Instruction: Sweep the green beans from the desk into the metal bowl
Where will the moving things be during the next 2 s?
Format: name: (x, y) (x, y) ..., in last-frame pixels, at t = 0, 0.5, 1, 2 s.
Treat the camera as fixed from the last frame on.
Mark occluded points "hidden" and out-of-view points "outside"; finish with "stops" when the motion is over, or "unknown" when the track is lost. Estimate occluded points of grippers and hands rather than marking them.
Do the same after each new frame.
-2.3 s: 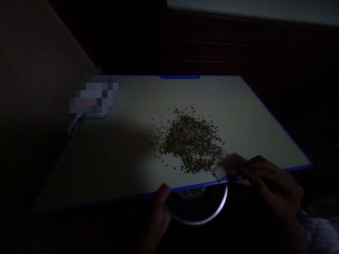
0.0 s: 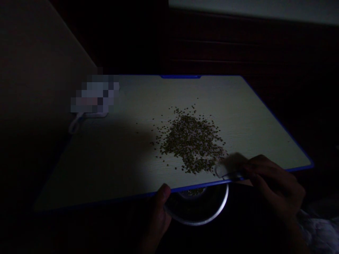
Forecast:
small metal spoon: (231, 172) (230, 173) (229, 166) (228, 164)

